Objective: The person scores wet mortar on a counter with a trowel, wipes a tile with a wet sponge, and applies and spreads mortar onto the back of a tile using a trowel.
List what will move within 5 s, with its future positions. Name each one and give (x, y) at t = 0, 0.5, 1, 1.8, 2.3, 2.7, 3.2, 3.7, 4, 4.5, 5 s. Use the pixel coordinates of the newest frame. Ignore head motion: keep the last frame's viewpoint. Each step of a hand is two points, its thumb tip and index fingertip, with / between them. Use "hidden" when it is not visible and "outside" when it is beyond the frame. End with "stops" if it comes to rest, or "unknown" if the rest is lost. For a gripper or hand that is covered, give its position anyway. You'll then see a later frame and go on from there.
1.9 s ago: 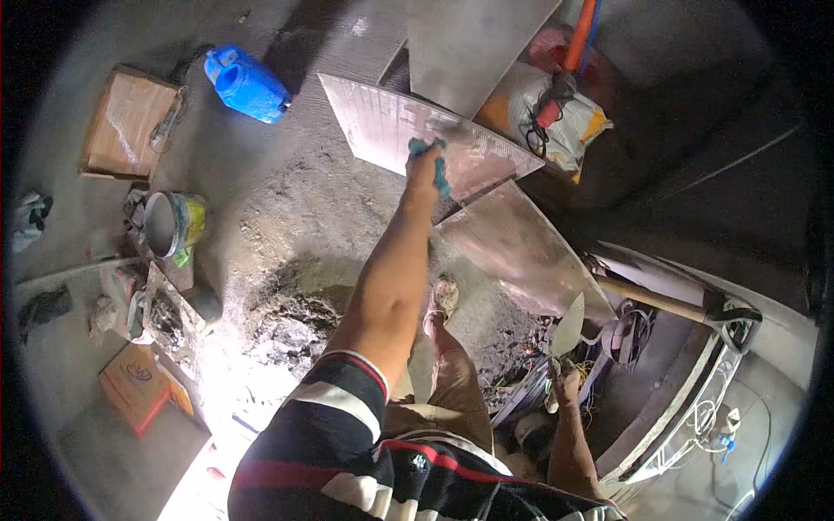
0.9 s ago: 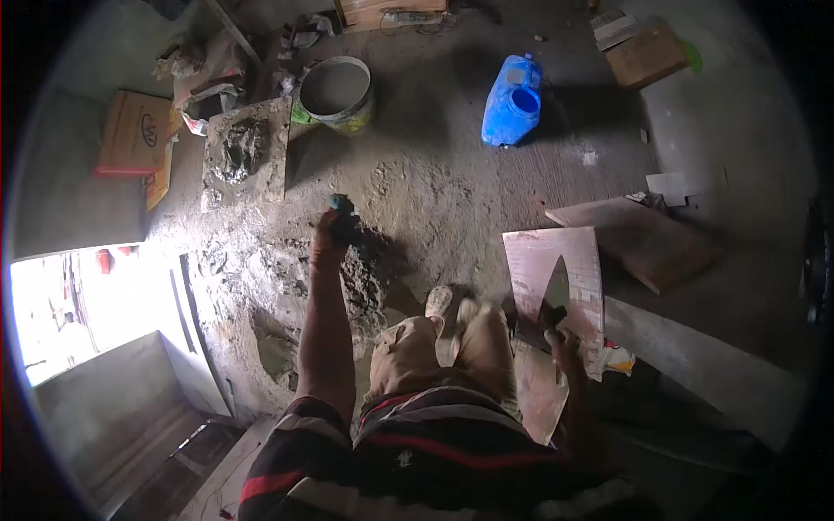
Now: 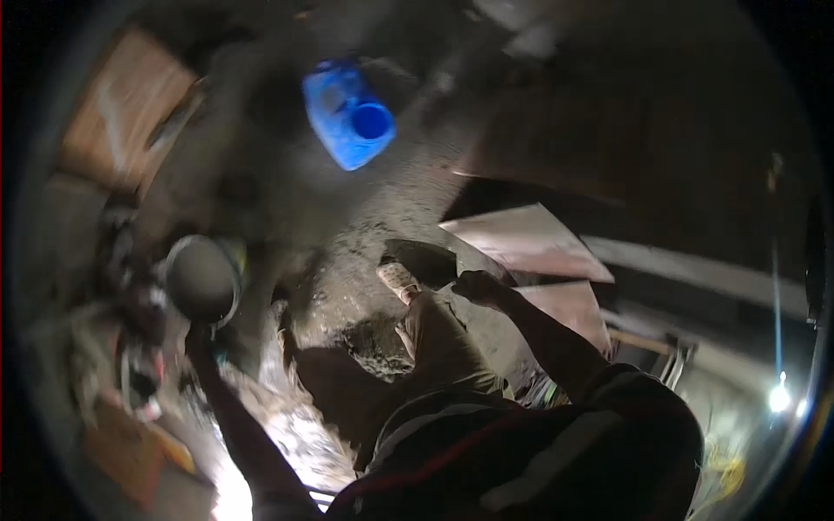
teal sponge: (205, 333) (197, 321) (191, 310) (561, 240) (554, 309) (531, 256) (529, 296) (517, 289) (515, 282) (523, 318) (525, 283)
pointed metal trowel: (430, 267) (417, 333) (402, 310) (519, 360) (488, 393) (504, 377) (498, 377) (502, 375) (503, 373) (495, 376) (502, 382)
left hand: (200, 326)/(202, 323) (210, 283)/(203, 278) (185, 307)/(190, 299) (556, 244)/(558, 237) (550, 306)/(556, 302) (537, 249)/(535, 244) (531, 298)/(527, 299) (519, 294)/(516, 287) (516, 283)/(511, 279) (522, 318)/(522, 310) (526, 293)/(522, 283)
right hand: (452, 294)/(459, 286) (423, 365)/(430, 362) (403, 346)/(411, 348) (518, 384)/(515, 387) (484, 411)/(480, 416) (499, 394)/(493, 398) (492, 396)/(490, 398) (497, 393)/(495, 394) (501, 389)/(498, 392) (491, 393)/(490, 394) (498, 398)/(494, 400)

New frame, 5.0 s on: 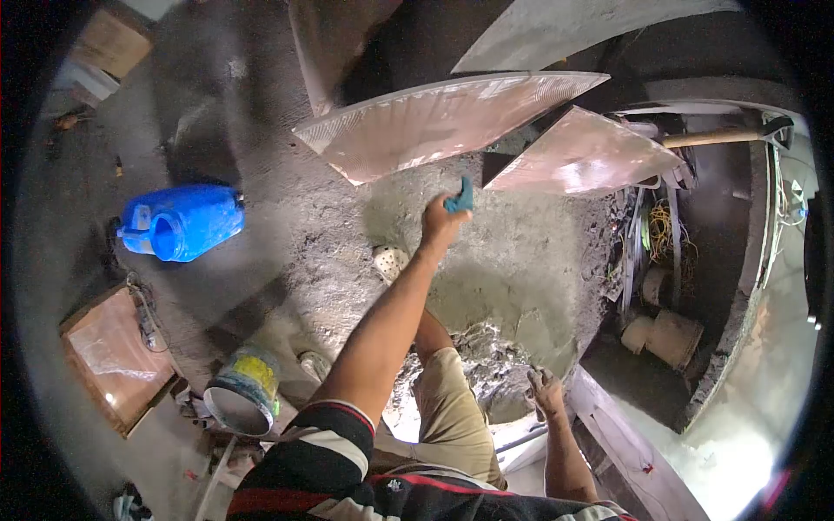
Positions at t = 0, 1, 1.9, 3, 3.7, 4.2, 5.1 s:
teal sponge: (460, 199) (532, 237) (225, 433) hidden hidden hidden hidden
pointed metal trowel: (532, 341) (524, 374) (418, 351) (523, 392) (487, 424) (478, 442) (545, 376)
left hand: (471, 214)/(459, 200) (548, 220)/(547, 218) (237, 436)/(229, 424) (260, 333)/(253, 298) (587, 273)/(579, 258) (696, 192)/(689, 182) (653, 170)/(647, 165)
right hand: (531, 373)/(532, 370) (521, 404)/(526, 396) (437, 385)/(452, 384) (507, 424)/(512, 421) (450, 453)/(452, 445) (452, 457)/(443, 459) (538, 396)/(528, 399)

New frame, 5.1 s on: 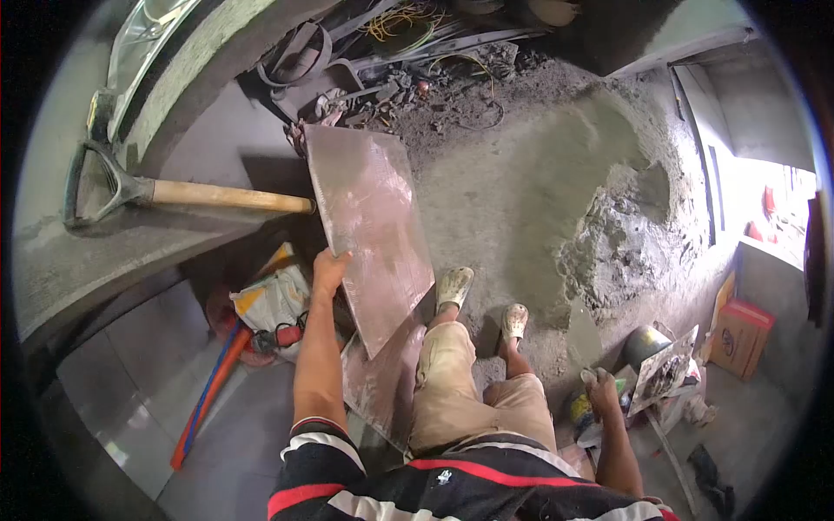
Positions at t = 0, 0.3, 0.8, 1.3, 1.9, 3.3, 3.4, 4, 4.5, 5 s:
pointed metal trowel: (582, 341) (570, 305) (439, 340) (457, 299) (490, 322) (613, 501) (609, 500) (613, 504) (625, 492) (611, 486)
large square tile with ribbed back: (371, 228) (382, 225) (397, 221) (394, 229) (412, 240) (611, 445) (607, 449) (604, 466) (606, 458) (588, 450)
left hand: (348, 253)/(346, 248) (371, 242)/(364, 244) (381, 155)/(374, 151) (371, 105)/(372, 106) (371, 104)/(375, 97) (684, 462)/(691, 456) (674, 471)/(681, 466) (646, 496)/(650, 493) (619, 491)/(620, 490) (579, 485)/(579, 485)
right hand: (579, 387)/(586, 378) (565, 353)/(568, 350) (442, 321)/(438, 324) (443, 306)/(435, 311) (481, 342)/(473, 344) (604, 511)/(600, 508) (599, 511)/(596, 506) (603, 516)/(600, 513) (616, 504)/(616, 500) (603, 493)/(605, 490)

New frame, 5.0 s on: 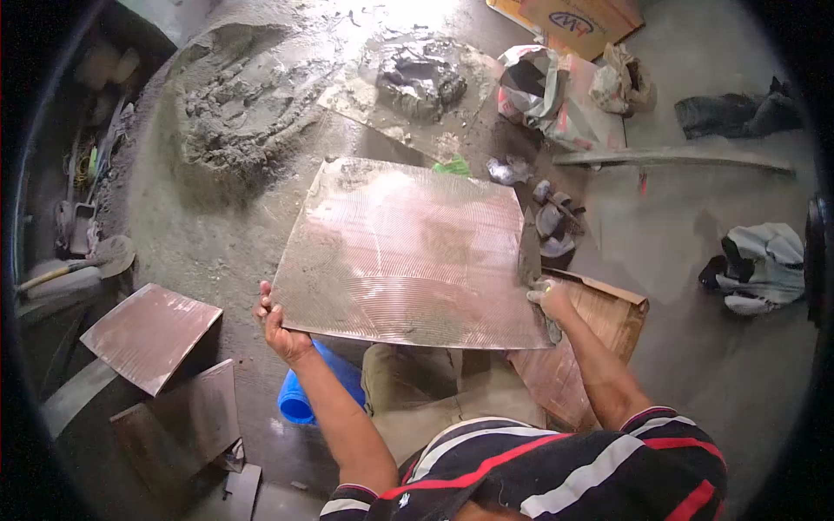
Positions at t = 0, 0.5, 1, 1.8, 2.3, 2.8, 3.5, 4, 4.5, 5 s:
pointed metal trowel: (530, 267) (494, 273) (488, 278) (482, 213) (370, 156) (364, 177) (472, 91) (452, 98) (397, 163) (384, 211)
large square tile with ribbed back: (408, 257) (397, 247) (405, 241) (391, 248) (392, 245) (390, 245) (397, 235) (395, 237) (391, 251) (383, 253)
left hand: (281, 309)/(264, 308) (307, 314)/(294, 304) (309, 313)/(308, 305) (325, 305)/(324, 315) (346, 309)/(337, 321) (346, 309)/(337, 318) (362, 312)/(350, 318) (362, 315)/(350, 320) stops
right hand: (529, 295)/(536, 285) (481, 300)/(490, 295) (473, 300)/(482, 297) (490, 243)/(501, 242) (391, 158)/(398, 167) (392, 183)/(397, 189) (477, 103)/(485, 106) (459, 104)/(460, 113) (426, 183)/(428, 179) (415, 209)/(423, 201)

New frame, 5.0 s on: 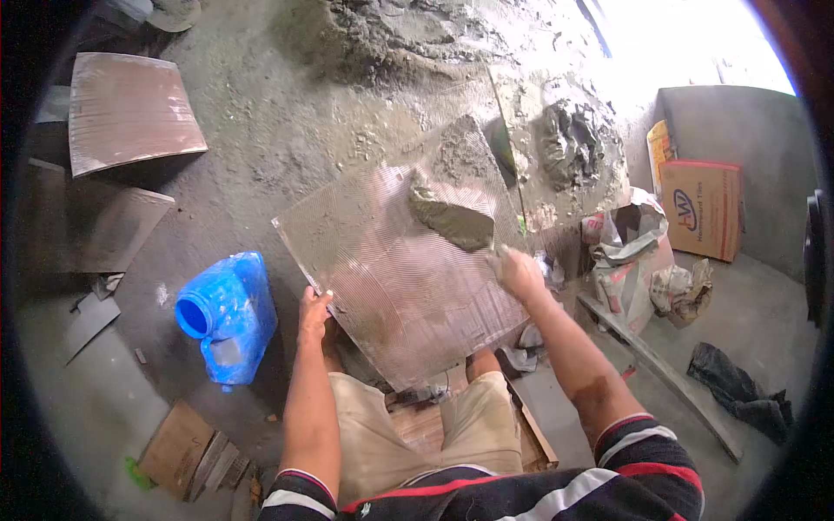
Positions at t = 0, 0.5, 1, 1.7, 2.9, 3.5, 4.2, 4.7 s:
pointed metal trowel: (461, 225) (489, 203) (400, 254) (473, 194) (437, 176) (401, 205) (345, 267) (409, 271)
large square tile with ribbed back: (410, 254) (415, 254) (410, 252) (409, 256) (397, 262) (393, 263) (391, 262) (401, 257)
left hand: (330, 292)/(326, 287) (331, 293)/(327, 287) (331, 294)/(327, 288) (328, 298)/(326, 294) (327, 312)/(327, 292) (325, 311)/(325, 293) (323, 317)/(319, 294) (329, 312)/(328, 296)
right hand: (493, 256)/(504, 253) (505, 233)/(506, 246) (424, 274)/(435, 273) (490, 226)/(488, 244) (459, 206)/(473, 206) (426, 228)/(430, 244) (378, 275)/(385, 270) (445, 288)/(454, 281)

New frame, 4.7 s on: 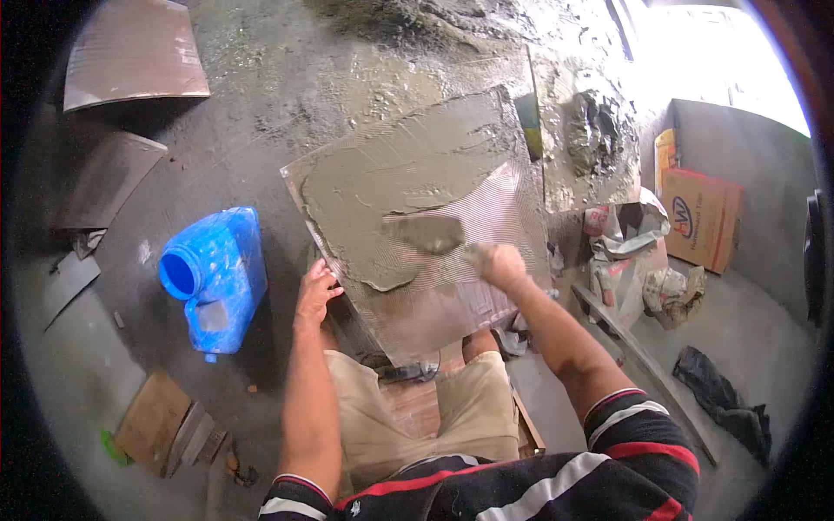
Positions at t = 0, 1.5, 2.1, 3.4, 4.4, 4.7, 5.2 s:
pointed metal trowel: (430, 236) (435, 144) (458, 235) (596, 209) (519, 257) (519, 206) (531, 184)
large square tile with ribbed back: (420, 221) (421, 218) (439, 218) (441, 223) (436, 230) stops
left hand: (336, 275)/(335, 258) (336, 264)/(338, 256) (341, 274)/(338, 267) (354, 296)/(340, 279) (356, 298)/(341, 281) (356, 298)/(339, 280) (356, 298)/(349, 286)
right hand: (468, 257)/(477, 252) (454, 182)/(466, 187) (491, 269)/(496, 268) (590, 243)/(584, 246) (544, 284)/(541, 291) (534, 249)/(531, 244) (545, 217)/(551, 217)

